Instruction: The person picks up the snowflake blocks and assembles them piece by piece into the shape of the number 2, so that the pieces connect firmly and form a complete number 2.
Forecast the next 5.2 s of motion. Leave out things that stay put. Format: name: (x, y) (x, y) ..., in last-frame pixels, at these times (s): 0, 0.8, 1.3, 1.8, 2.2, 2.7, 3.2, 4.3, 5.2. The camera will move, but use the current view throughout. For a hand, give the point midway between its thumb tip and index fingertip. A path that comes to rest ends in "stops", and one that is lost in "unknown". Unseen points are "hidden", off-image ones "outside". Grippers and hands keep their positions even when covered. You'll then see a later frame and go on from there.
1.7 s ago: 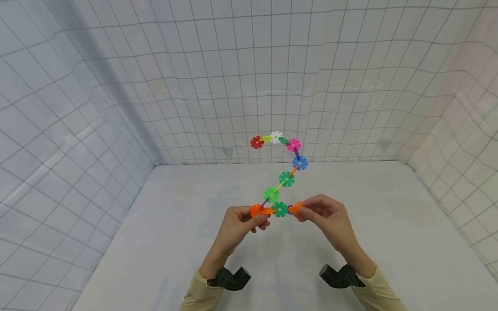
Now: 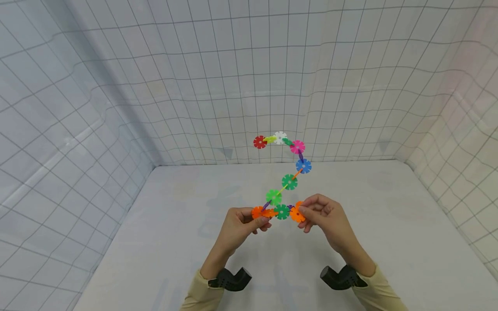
left hand: (261, 219) (263, 220) (263, 221) (263, 222) (262, 220) (264, 221) (264, 223) (268, 219) (271, 220)

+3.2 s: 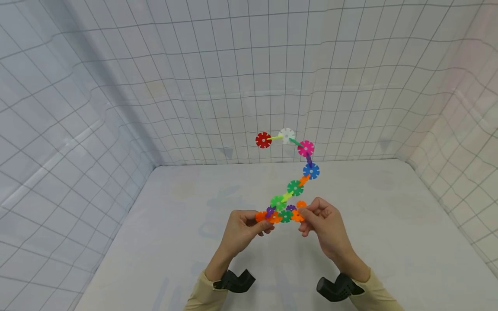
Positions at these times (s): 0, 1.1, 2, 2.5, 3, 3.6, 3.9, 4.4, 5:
multicolored snowflake block assembly: (295, 188) (291, 184) (293, 189) (289, 185) (289, 186) (291, 189) (293, 191) (291, 188) (283, 185)
orange snowflake block: (298, 215) (299, 212) (294, 216) (291, 212) (289, 213) (290, 217) (290, 219) (289, 216) (281, 213)
left hand: (264, 224) (269, 219) (272, 220) (270, 217) (270, 218) (271, 221) (273, 222) (274, 219) (265, 216)
right hand: (294, 211) (294, 210) (290, 213) (283, 214) (284, 217) (284, 222) (285, 223) (283, 221) (292, 206)

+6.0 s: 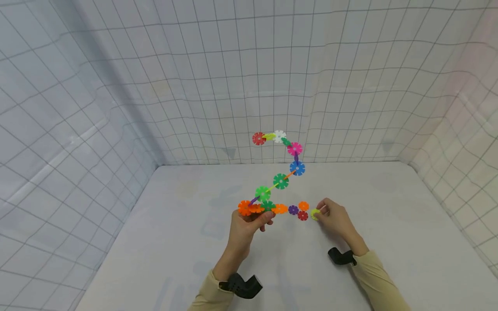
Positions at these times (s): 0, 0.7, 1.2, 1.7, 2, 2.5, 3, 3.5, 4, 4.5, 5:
multicolored snowflake block assembly: (281, 181) (282, 181) (284, 184) (288, 186) (288, 186) (291, 188) (288, 188) (290, 191) (292, 189) (282, 193) (276, 191)
orange snowflake block: (280, 208) (282, 209) (283, 210) (286, 212) (286, 213) (287, 215) (286, 216) (288, 218) (288, 214) (279, 220) (273, 216)
yellow snowflake block: (316, 213) (306, 210) (302, 213) (300, 214) (302, 214) (301, 217) (299, 218) (299, 218) (298, 216) (290, 219) (285, 217)
left hand: (264, 213) (264, 212) (267, 213) (270, 216) (270, 217) (272, 218) (270, 219) (273, 222) (273, 217) (282, 222) (273, 218)
right hand: (308, 212) (298, 206) (295, 210) (295, 213) (298, 214) (297, 217) (294, 219) (294, 221) (294, 218) (285, 222) (296, 204)

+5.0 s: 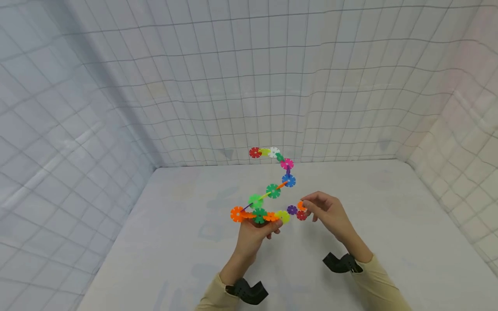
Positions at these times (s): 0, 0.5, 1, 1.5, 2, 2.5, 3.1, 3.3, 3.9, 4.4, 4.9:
multicolored snowflake block assembly: (273, 191) (271, 189) (270, 188) (268, 188) (268, 188) (269, 189) (269, 189) (270, 189) (269, 189) (261, 185) (260, 185)
orange snowflake block: (271, 217) (269, 215) (267, 215) (265, 213) (266, 214) (267, 215) (267, 216) (267, 216) (267, 216) (259, 210) (258, 209)
yellow snowflake block: (282, 217) (280, 215) (278, 214) (276, 214) (276, 214) (278, 216) (278, 216) (279, 216) (277, 215) (271, 209) (269, 208)
orange snowflake block: (302, 206) (302, 204) (308, 207) (316, 212) (306, 209) (296, 219) (292, 218) (292, 217) (289, 217) (282, 210) (281, 209)
left hand: (271, 219) (268, 218) (267, 217) (266, 216) (266, 216) (267, 218) (268, 221) (268, 220) (269, 219) (261, 213) (260, 212)
right hand: (294, 204) (294, 205) (300, 208) (308, 210) (294, 204) (287, 215) (284, 215) (284, 215) (281, 216) (292, 203) (297, 218)

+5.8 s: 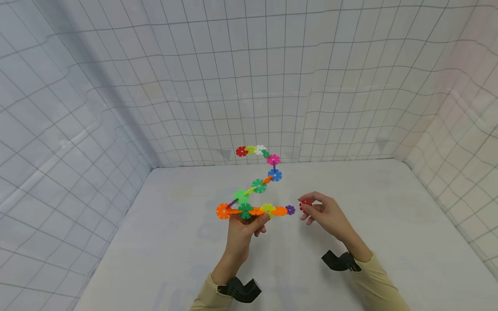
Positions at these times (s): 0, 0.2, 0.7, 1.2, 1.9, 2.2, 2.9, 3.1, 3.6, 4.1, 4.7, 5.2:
red snowflake block: (306, 205) (302, 208) (299, 214) (298, 214) (296, 216) (296, 216) (295, 215) (295, 214) (295, 213) (293, 211) (289, 208) (287, 207)
right hand: (292, 206) (290, 207) (291, 212) (288, 214) (289, 215) (290, 216) (287, 217) (287, 217) (288, 216) (291, 204) (284, 210) (285, 215)

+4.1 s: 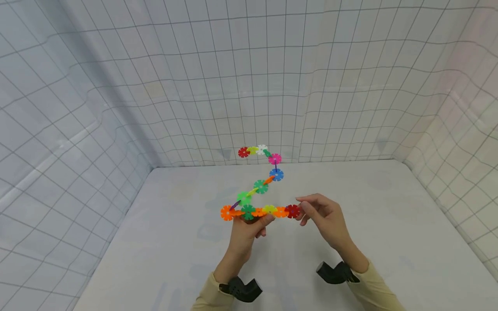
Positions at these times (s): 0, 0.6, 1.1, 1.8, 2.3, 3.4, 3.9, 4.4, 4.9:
purple snowflake block: hidden hidden (294, 213) (306, 208) (308, 215) (304, 215) (303, 214) (303, 217) (302, 218)
right hand: (291, 204) (284, 210) (285, 215) (296, 207) (298, 212) (297, 214) (298, 214) (298, 219) (296, 220)

